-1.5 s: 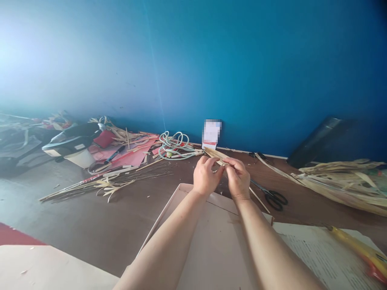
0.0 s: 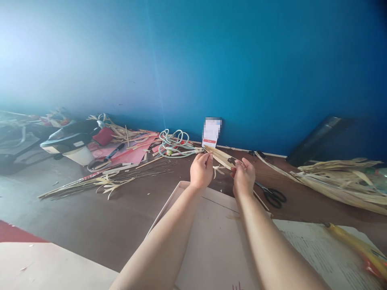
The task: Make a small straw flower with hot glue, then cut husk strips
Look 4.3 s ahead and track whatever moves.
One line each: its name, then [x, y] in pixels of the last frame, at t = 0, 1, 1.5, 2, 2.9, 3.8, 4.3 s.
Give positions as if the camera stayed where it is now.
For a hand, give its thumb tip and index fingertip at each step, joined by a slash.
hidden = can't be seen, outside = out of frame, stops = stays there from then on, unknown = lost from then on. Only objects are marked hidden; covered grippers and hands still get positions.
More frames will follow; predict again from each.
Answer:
small bunch of husk scraps: [218, 170] [218, 170] [197, 145] [142, 147] hidden hidden hidden
left hand: [211, 156]/[214, 153] [208, 166]/[211, 167] [200, 146]/[199, 147] [151, 152]/[149, 153] [138, 167]/[138, 167] [122, 176]/[123, 175] unknown
right hand: [236, 162]/[242, 157] [233, 163]/[234, 161] [231, 159]/[231, 161] [225, 161]/[223, 165] [223, 164]/[220, 164] stops

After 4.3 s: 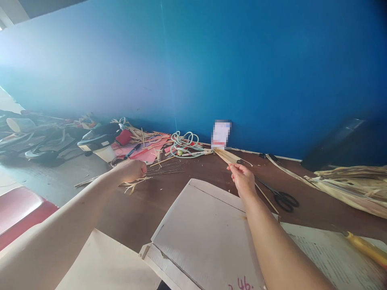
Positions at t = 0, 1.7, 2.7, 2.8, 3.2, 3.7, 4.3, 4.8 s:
right hand: [231, 166]/[229, 164] [229, 165]/[227, 165] [233, 165]/[230, 164] [233, 165]/[229, 164] [236, 167]/[230, 160] [241, 158]/[237, 153] [250, 173]/[251, 178] [250, 186]/[250, 189]

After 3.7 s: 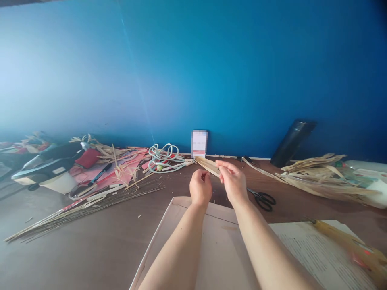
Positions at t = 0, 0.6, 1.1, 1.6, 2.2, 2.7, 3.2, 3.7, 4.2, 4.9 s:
wide dried corn husk: [208, 166] [208, 166] [208, 166] [208, 166] [208, 168] [204, 167] [210, 167] [208, 165] [199, 163] [194, 166]
black-handled scissors: [259, 197] [259, 197] [259, 197] [259, 197] hidden hidden [258, 195] [254, 183] [236, 205] [239, 205]
left hand: [207, 173]/[209, 175] [206, 174]/[207, 170] [206, 177]/[208, 170] [209, 176]/[210, 173] [208, 175]/[208, 171] [211, 171]/[210, 174] [210, 173]/[210, 176] [211, 175]/[210, 171] [210, 171]/[207, 170] [209, 169]/[206, 165]
right hand: [220, 167]/[216, 162] [230, 180]/[232, 184] [233, 193]/[233, 196] [191, 177]/[187, 167] [215, 162]/[216, 161] [228, 162]/[227, 162] [263, 200]/[257, 195] [258, 186]/[250, 178] [234, 207]/[228, 196] [235, 204]/[229, 198]

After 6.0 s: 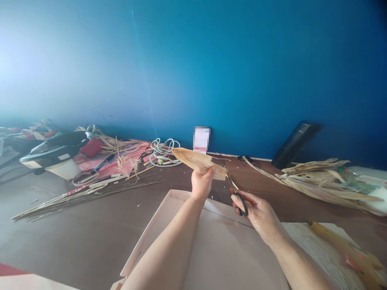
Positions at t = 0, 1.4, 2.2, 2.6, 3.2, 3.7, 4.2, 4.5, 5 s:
wide dried corn husk: [200, 163] [197, 159] [209, 155] [209, 156] [209, 158] [209, 157] [209, 157] [209, 156] [213, 161]
left hand: [215, 167]/[213, 165] [214, 167]/[212, 172] [215, 170]/[214, 171] [216, 169]/[215, 169] [217, 170]/[216, 170] [217, 170]/[216, 169] [217, 169]/[215, 169] [216, 170]/[215, 169] [223, 174]/[222, 173]

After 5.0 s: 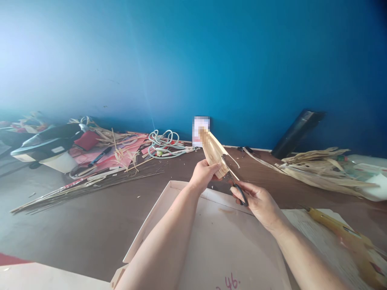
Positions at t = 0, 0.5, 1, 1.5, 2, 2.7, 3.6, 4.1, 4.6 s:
wide dried corn husk: [213, 151] [214, 150] [217, 152] [218, 150] [219, 151] [223, 149] [228, 148] [233, 150] [234, 152]

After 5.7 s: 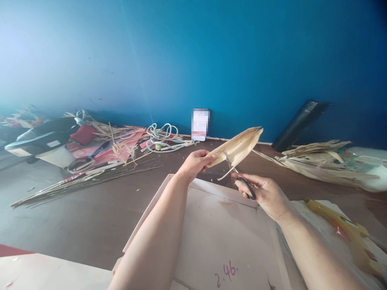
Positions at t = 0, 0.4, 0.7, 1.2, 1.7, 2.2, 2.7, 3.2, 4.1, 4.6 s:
wide dried corn husk: [238, 147] [230, 144] [221, 139] [215, 130] [216, 128] [208, 128] [203, 130] [204, 136] [203, 141] [206, 131]
left hand: [218, 155]/[211, 161] [219, 166]/[216, 167] [219, 160]/[215, 161] [221, 154]/[218, 155] [222, 154]/[219, 155] [222, 152]/[218, 153] [222, 153]/[219, 153] [226, 155]/[224, 154] [230, 157]/[228, 156] [222, 153]/[220, 154]

